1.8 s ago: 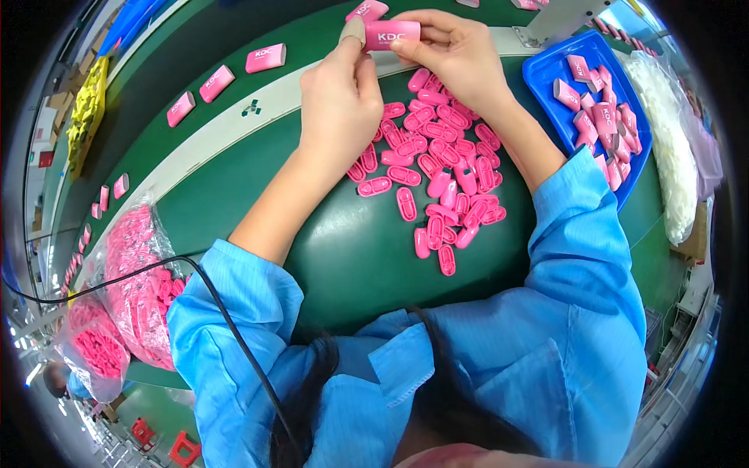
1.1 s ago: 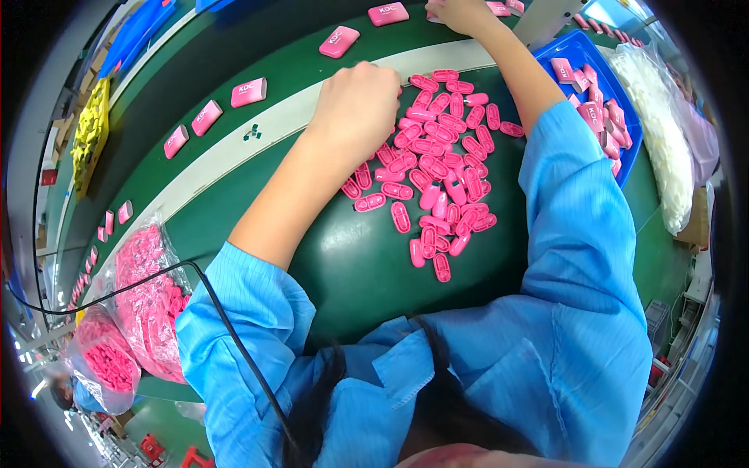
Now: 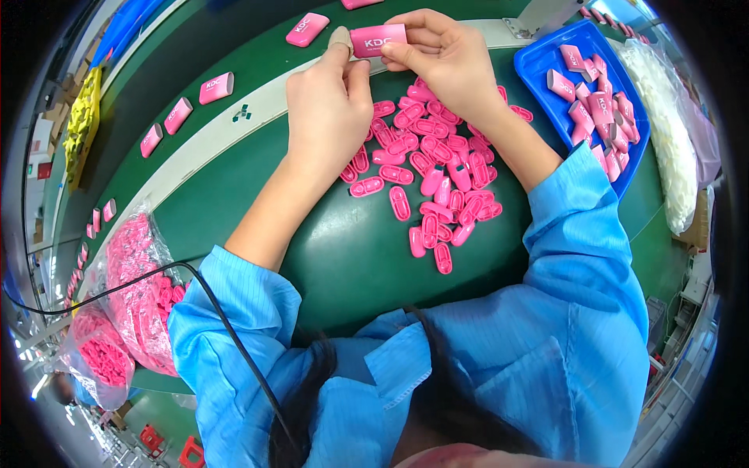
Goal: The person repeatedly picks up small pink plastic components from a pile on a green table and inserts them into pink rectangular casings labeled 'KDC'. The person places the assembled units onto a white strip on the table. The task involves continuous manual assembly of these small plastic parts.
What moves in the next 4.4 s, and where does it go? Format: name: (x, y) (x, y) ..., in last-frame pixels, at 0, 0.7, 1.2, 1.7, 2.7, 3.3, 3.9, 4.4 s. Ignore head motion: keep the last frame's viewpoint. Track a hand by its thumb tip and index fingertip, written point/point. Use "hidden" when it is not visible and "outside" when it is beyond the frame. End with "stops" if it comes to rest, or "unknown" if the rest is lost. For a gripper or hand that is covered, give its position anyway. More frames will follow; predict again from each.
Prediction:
pink KDC casing: (378, 41) outside (394, 0) (373, 37) (371, 37) (366, 35) (328, 23) (328, 23)
pink KDC casing: hidden hidden hidden hidden hidden hidden outside (370, 38)
pink oval end cap: hidden (361, 23) (356, 27) (347, 40) (345, 42) hidden hidden hidden
pink oval end cap: hidden (385, 81) (384, 79) (384, 79) (384, 79) (384, 79) (390, 83) (348, 47)
left hand: (363, 62)/(351, 34) (389, 82)/(383, 74) (362, 22)/(340, 20) (351, 48)/(342, 21) (358, 60)/(349, 39) (359, 60)/(336, 31) (380, 83)/(381, 67) (354, 46)/(357, 37)
right hand: (389, 41)/(384, 29) outside outside (373, 40)/(370, 25) (378, 45)/(367, 30) (373, 42)/(364, 28) outside (383, 37)/(377, 26)

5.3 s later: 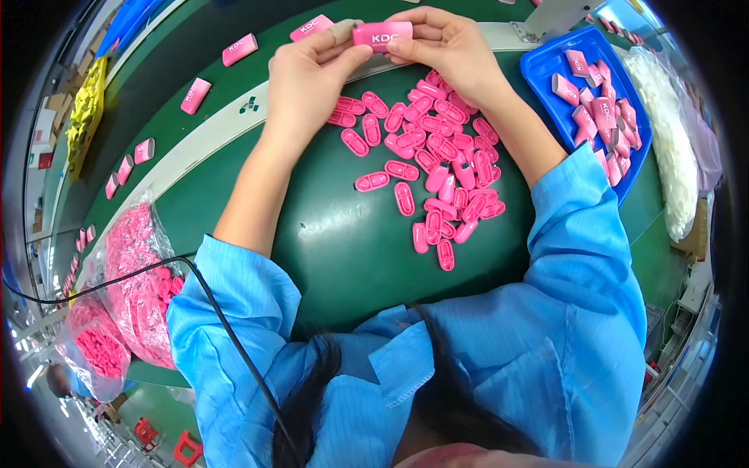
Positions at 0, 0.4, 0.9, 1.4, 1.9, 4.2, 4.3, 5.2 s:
pink KDC casing: (384, 36) (367, 28) (345, 14) stops
pink KDC casing: hidden hidden outside (405, 0) (409, 23) (363, 7) stops
pink KDC casing: hidden hidden hidden hidden hidden outside outside (389, 41)
pink oval end cap: hidden hidden (374, 95) (369, 89) (370, 52) hidden hidden hidden
pink oval end cap: hidden hidden hidden hidden hidden (347, 99) (353, 93) (363, 47)
left hand: (363, 50)/(353, 27) (366, 54)/(337, 15) (383, 97)/(367, 84) (357, 79)/(366, 62) (378, 54)/(369, 40) (361, 99)/(337, 93) (363, 95)/(340, 88) (369, 55)/(368, 42)
right hand: (392, 41)/(385, 24) (380, 31)/(372, 19) outside (396, 4)/outside (402, 29)/(395, 17) outside outside (393, 46)/(387, 28)

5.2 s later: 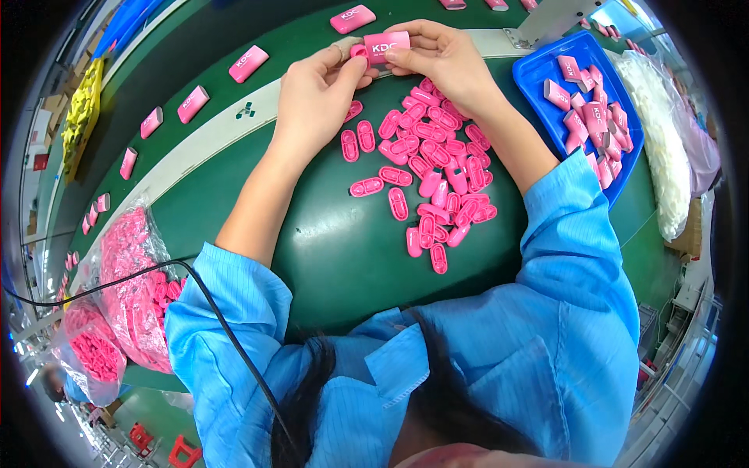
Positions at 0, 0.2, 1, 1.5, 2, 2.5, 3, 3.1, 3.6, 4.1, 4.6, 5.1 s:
pink KDC casing: (386, 48) (388, 47) (378, 55) (211, 89) stops
pink KDC casing: hidden hidden hidden hidden (392, 31) (421, 19) (387, 46) (385, 48) (385, 55) (386, 51) (303, 35) (303, 35)
pink KDC casing: hidden hidden hidden hidden hidden hidden hidden (430, 3) (430, 3) (430, 3) outside (368, 46)
pink oval end cap: (352, 110) (352, 110) (355, 110) (356, 109) (374, 72) (395, 76) (352, 54) (349, 47) (360, 52) hidden hidden hidden
pink oval end cap: hidden hidden hidden hidden hidden hidden (362, 85) (362, 85) (362, 85) (366, 85) (370, 85) (350, 60)
left hand: (366, 61)/(364, 48) (364, 57)/(360, 45) (367, 73)/(349, 43) (349, 103)/(340, 87) (357, 62)/(360, 51) (392, 84)/(381, 61) (357, 64)/(356, 54) (353, 56)/(353, 48) (365, 62)/(356, 47) (384, 82)/(352, 36) (361, 77)/(359, 65) (367, 68)/(358, 45)
right hand: (389, 52)/(384, 34) (392, 52)/(384, 33) (386, 59)/(384, 34) outside (398, 34)/(391, 18) (426, 22)/(419, 13) (390, 51)/(382, 36) (391, 53)/(383, 40) (395, 59)/(386, 39) (390, 57)/(392, 37) outside (381, 46)/(377, 29)

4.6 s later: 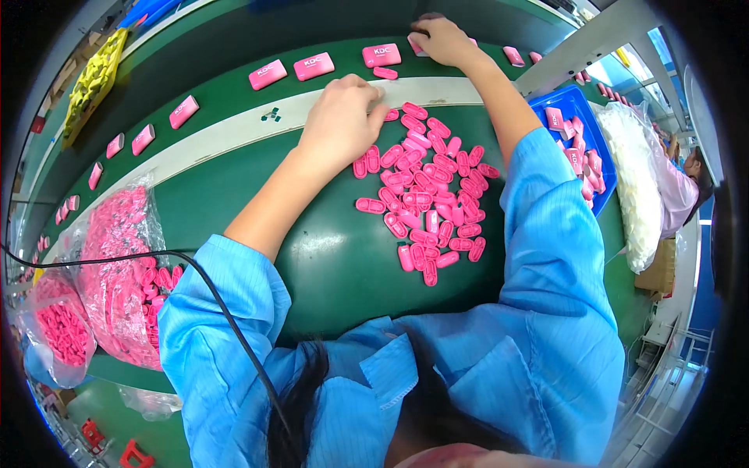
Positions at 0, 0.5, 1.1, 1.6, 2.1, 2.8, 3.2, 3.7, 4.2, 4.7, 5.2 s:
pink KDC casing: (418, 43) (402, 81) (404, 85) (400, 86) (384, 55) stops
pink KDC casing: (483, 52) (483, 52) (483, 52) (483, 52) (427, 44) (413, 82) (409, 85) (416, 84) (411, 86) (407, 69) (387, 56)
pink KDC casing: (513, 55) (513, 55) (513, 55) (513, 55) (513, 55) (513, 55) (513, 55) (513, 55) (513, 55) (513, 55) (437, 48)
pink oval end cap: (387, 115) (376, 90) (380, 82) hidden hidden hidden hidden hidden hidden hidden hidden
pink oval end cap: (385, 73) (385, 73) (385, 73) (385, 73) (339, 78) (385, 75) (384, 80) (390, 76) (388, 82) hidden hidden
left hand: (378, 107)/(378, 96) (387, 100)/(380, 78) (383, 89)/(376, 68) (383, 107)/(373, 67) (334, 81)/(332, 68) (391, 81)/(388, 63) (396, 89)/(392, 73) (392, 85)/(392, 71) (391, 89)/(386, 72) (387, 86)/(378, 47) (410, 110)/(409, 95)
right hand: (410, 31)/(413, 24) (403, 83)/(400, 67) (404, 87)/(399, 74) (400, 88)/(402, 72) (412, 28)/(420, 18) (408, 87)/(401, 71) (407, 88)/(404, 72) (413, 87)/(408, 73) (411, 93)/(410, 72) (406, 70)/(408, 57) (428, 45)/(433, 39)

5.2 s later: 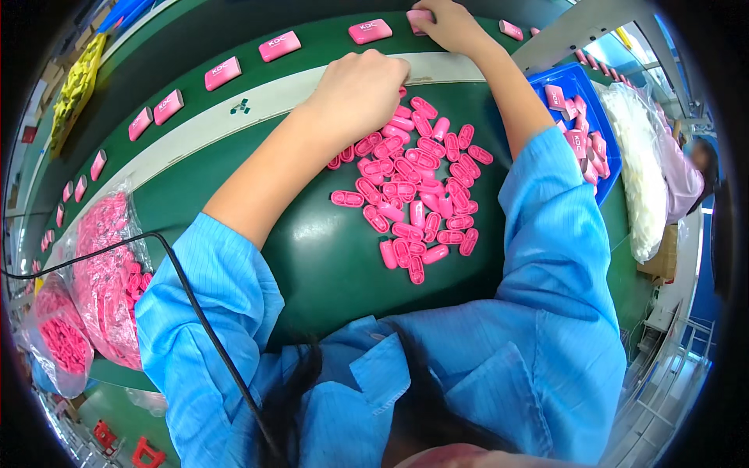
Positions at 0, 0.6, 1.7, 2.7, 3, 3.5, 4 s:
pink KDC casing: (420, 20) (390, 69) (377, 32) (250, 64) stops
pink KDC casing: (506, 29) (506, 29) hidden (402, 53) (395, 66) (390, 70) (393, 72)
pink oval end cap: (401, 91) (361, 56) hidden hidden hidden hidden hidden
left hand: (394, 89)/(393, 73) (362, 66)/(359, 42) (353, 79)/(344, 50) (371, 73)/(371, 54) (364, 68)/(360, 46) (370, 78)/(363, 55) (373, 81)/(362, 53)
right hand: (414, 19)/(420, 13) (395, 72)/(390, 55) (384, 31)/(389, 22) (404, 54)/(401, 40) (399, 66)/(393, 55) (397, 73)/(394, 57) (399, 77)/(397, 59)

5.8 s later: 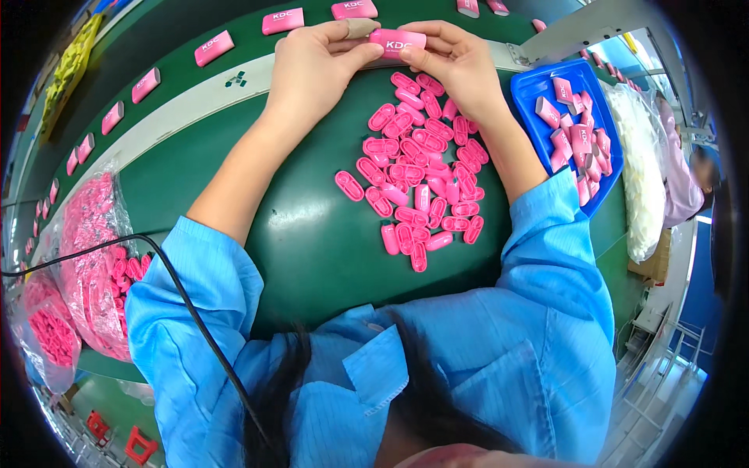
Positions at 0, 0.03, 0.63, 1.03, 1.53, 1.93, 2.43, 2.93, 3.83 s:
pink KDC casing: (398, 44) (398, 44) (402, 10) (377, 6) stops
pink KDC casing: (468, 7) (468, 7) (468, 7) outside (397, 44) (403, 45) (402, 46) (400, 44) (377, 9)
left hand: (376, 48)/(369, 24) (377, 48)/(368, 23) (379, 39)/(393, 15) (400, 86)/(410, 70) (371, 47)/(371, 34) (377, 47)/(369, 31) (374, 41)/(372, 29) (378, 58)/(375, 33) (377, 65)/(384, 45)
right hand: (404, 51)/(400, 31) (405, 51)/(400, 30) (400, 19)/(404, 7) outside/(449, 2) (402, 50)/(398, 32) (405, 49)/(398, 37) (407, 50)/(400, 38) (405, 52)/(406, 31) (443, 0)/outside

